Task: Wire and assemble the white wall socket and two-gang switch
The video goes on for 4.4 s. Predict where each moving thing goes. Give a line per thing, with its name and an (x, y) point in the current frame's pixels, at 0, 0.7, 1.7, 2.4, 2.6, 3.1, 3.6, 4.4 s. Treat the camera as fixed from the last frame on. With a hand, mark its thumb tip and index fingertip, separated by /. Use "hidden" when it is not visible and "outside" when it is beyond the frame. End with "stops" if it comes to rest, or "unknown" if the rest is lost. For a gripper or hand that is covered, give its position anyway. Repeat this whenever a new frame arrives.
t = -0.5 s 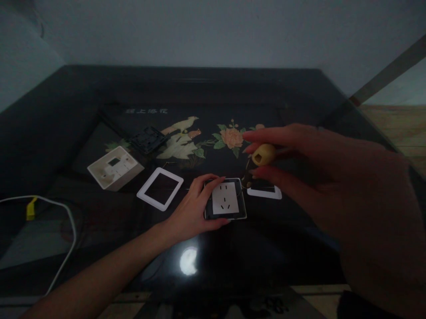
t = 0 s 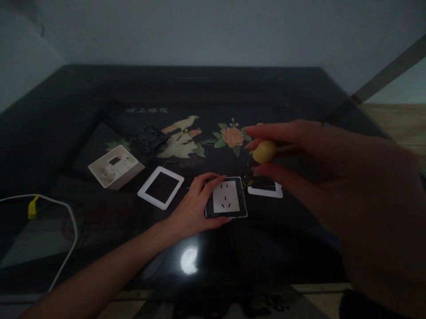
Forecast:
right hand: (263, 158)/(245, 134) (251, 168)/(234, 150) (243, 173)/(237, 156) (255, 160)/(241, 136) (250, 168)/(241, 146) (246, 170)/(240, 147) (243, 172)/(239, 148) (262, 164)/(239, 142)

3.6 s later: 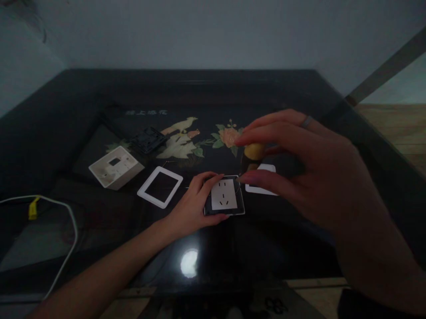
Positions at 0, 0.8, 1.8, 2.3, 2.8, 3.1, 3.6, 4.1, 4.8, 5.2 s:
right hand: (237, 167)/(234, 144) (256, 159)/(233, 138) (264, 160)/(242, 138) (261, 158)/(236, 143) (258, 161)/(236, 143) (254, 159)/(236, 146) (253, 161)/(238, 140) (243, 167)/(244, 155) (245, 164)/(241, 145) (242, 166)/(240, 151)

